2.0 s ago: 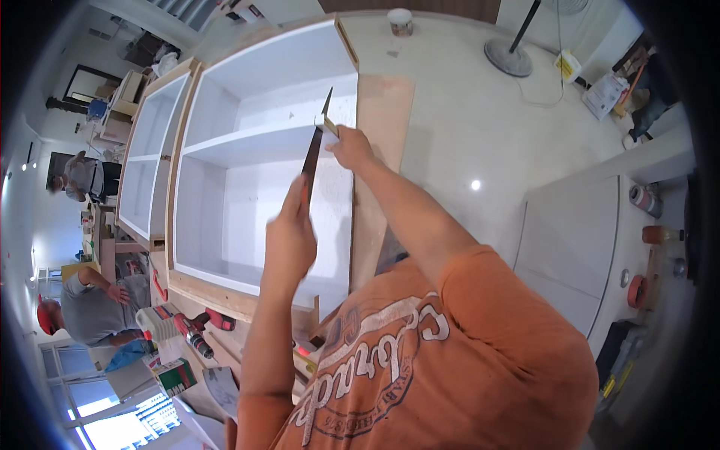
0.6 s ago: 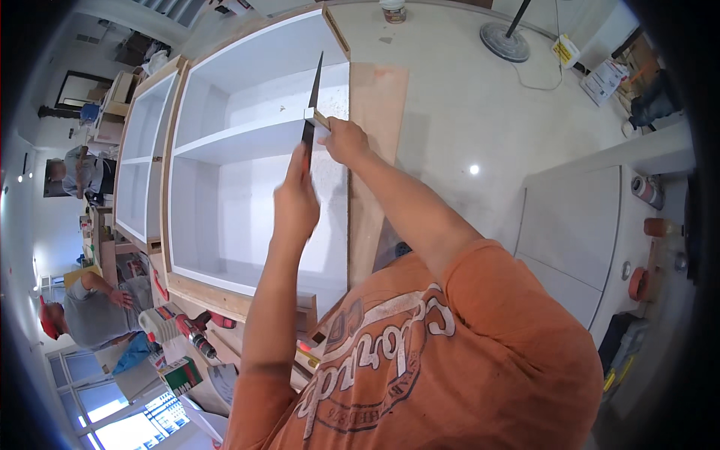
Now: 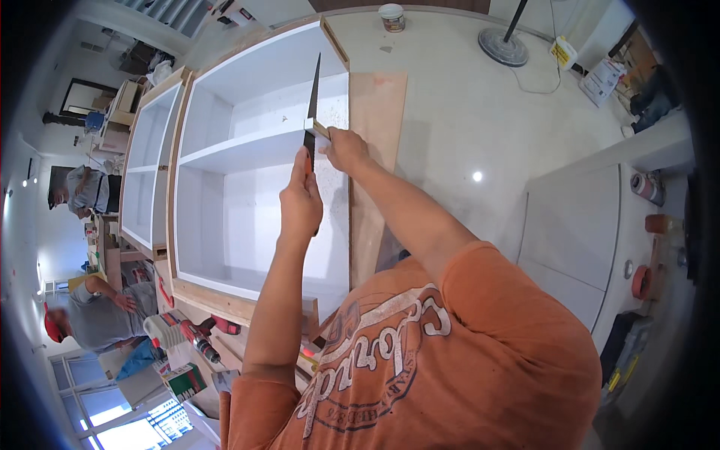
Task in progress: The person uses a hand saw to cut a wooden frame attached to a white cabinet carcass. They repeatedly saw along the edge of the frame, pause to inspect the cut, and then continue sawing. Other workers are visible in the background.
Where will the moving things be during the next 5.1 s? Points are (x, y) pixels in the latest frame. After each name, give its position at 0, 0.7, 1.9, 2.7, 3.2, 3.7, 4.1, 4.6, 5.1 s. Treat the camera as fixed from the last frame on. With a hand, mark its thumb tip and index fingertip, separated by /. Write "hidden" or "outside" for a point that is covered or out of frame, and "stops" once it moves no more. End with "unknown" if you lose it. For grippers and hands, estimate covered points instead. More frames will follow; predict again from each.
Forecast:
hand saw with orange handle: (311, 130) (306, 196) (314, 135) (309, 174) (314, 133) (311, 147) (316, 129) (310, 155) (312, 135)
left hand: (309, 172)/(300, 148) (302, 231)/(296, 203) (313, 175)/(305, 149) (300, 217)/(298, 187) (315, 167)/(306, 146) (306, 174)/(303, 153) (315, 164)/(308, 140) (304, 191)/(301, 168) (309, 168)/(305, 145)

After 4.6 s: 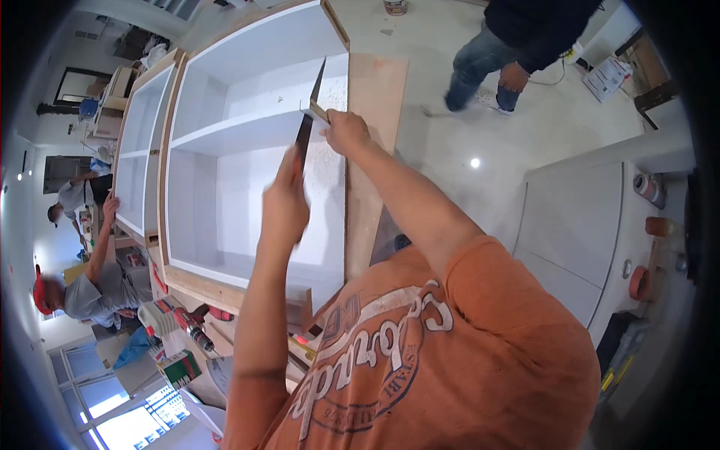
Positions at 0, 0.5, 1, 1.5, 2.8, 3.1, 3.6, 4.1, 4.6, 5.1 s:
hand saw with orange handle: (304, 136) (306, 115) (311, 112) (301, 155) (307, 125) (308, 135) (307, 149) (302, 166) (302, 179) (317, 114)
left hand: (297, 175)/(294, 150) (303, 150)/(299, 126) (312, 160)/(303, 136) (294, 195)/(292, 166) (300, 151)/(299, 131) (301, 176)/(296, 151) (299, 189)/(297, 162) (291, 208)/(288, 180) (295, 216)/(292, 186) (320, 157)/(310, 131)

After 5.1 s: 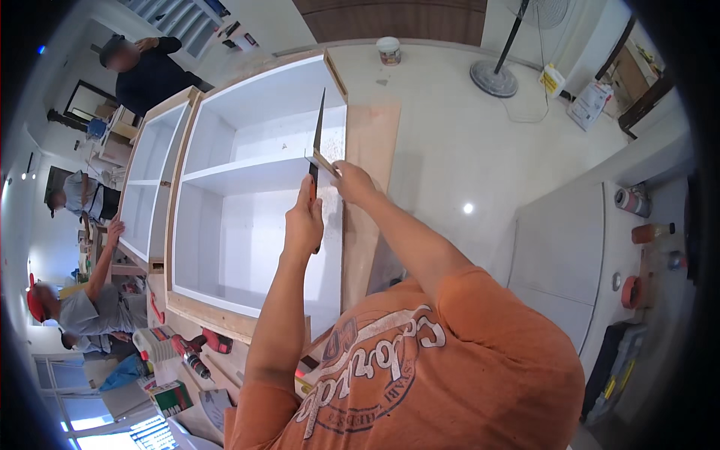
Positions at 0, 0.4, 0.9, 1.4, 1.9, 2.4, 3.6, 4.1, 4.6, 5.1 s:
hand saw with orange handle: (315, 164) (315, 164) (317, 159) (314, 159) (314, 160) (314, 161) (312, 174) (303, 216) (305, 230) (310, 173)
left hand: (318, 203)/(309, 180) (319, 207)/(302, 186) (324, 210)/(310, 189) (318, 210)/(308, 178) (318, 210)/(310, 178) (319, 210)/(311, 178) (312, 197)/(308, 177) (300, 256)/(296, 223) (300, 269)/(298, 241) (312, 206)/(307, 186)
right hand: (332, 182)/(336, 171) (355, 222)/(364, 189) unknown

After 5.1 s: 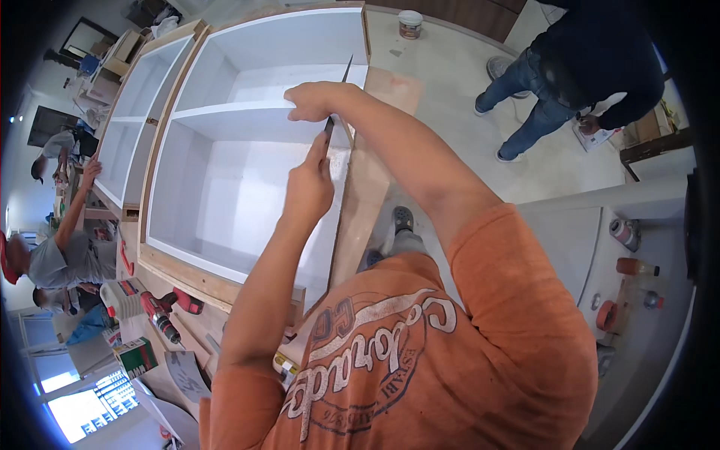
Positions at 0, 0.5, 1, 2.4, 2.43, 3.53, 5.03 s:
hand saw with orange handle: (330, 126) (331, 132) (333, 126) (329, 126) (330, 129) (327, 171) (334, 129)
left hand: (325, 162)/(322, 139) (319, 173)/(321, 142) (327, 165)/(325, 135) (320, 154)/(321, 127) (319, 167)/(319, 138) (324, 191)/(317, 192) (336, 148)/(327, 153)

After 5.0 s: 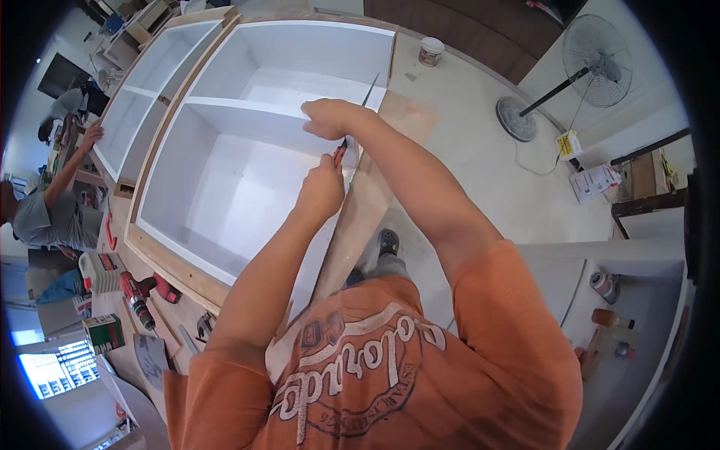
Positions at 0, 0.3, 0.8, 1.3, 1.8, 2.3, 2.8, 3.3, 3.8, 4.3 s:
hand saw with orange handle: (343, 146) (335, 155) (333, 177) (320, 198) (328, 185) (336, 153) (341, 154) (326, 187) (338, 160) (344, 158)
left hand: (342, 165)/(332, 169) (329, 181)/(318, 183) (321, 200)/(312, 201) (314, 219)/(305, 219) (319, 205)/(309, 205) (328, 181)/(318, 183) (334, 176)/(324, 180) (317, 210)/(306, 210) (328, 190)/(319, 190) (334, 195)/(332, 193)

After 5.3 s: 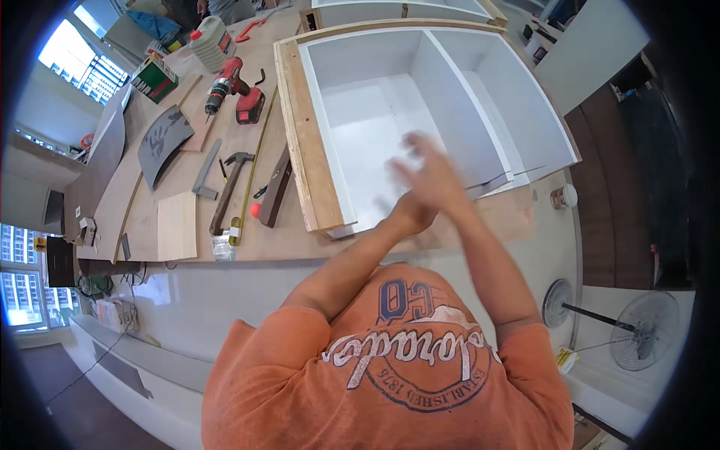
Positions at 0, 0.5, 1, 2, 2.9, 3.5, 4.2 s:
hand saw with orange handle: (478, 186) (469, 193) (475, 186) (468, 192) (479, 187) (460, 200) (477, 192)
left hand: (442, 206)/(440, 198) (441, 205)/(442, 194) (441, 202)/(442, 187) (439, 209)/(460, 195) (447, 206)/(470, 193) (433, 216)/(453, 205) (450, 205)/(471, 191)
right hand: (400, 163)/(417, 138) (312, 209)/(356, 171) (393, 163)/(421, 143) (488, 165)/(508, 170) (491, 170)/(510, 172) (491, 171)/(510, 174) (491, 167)/(509, 165)

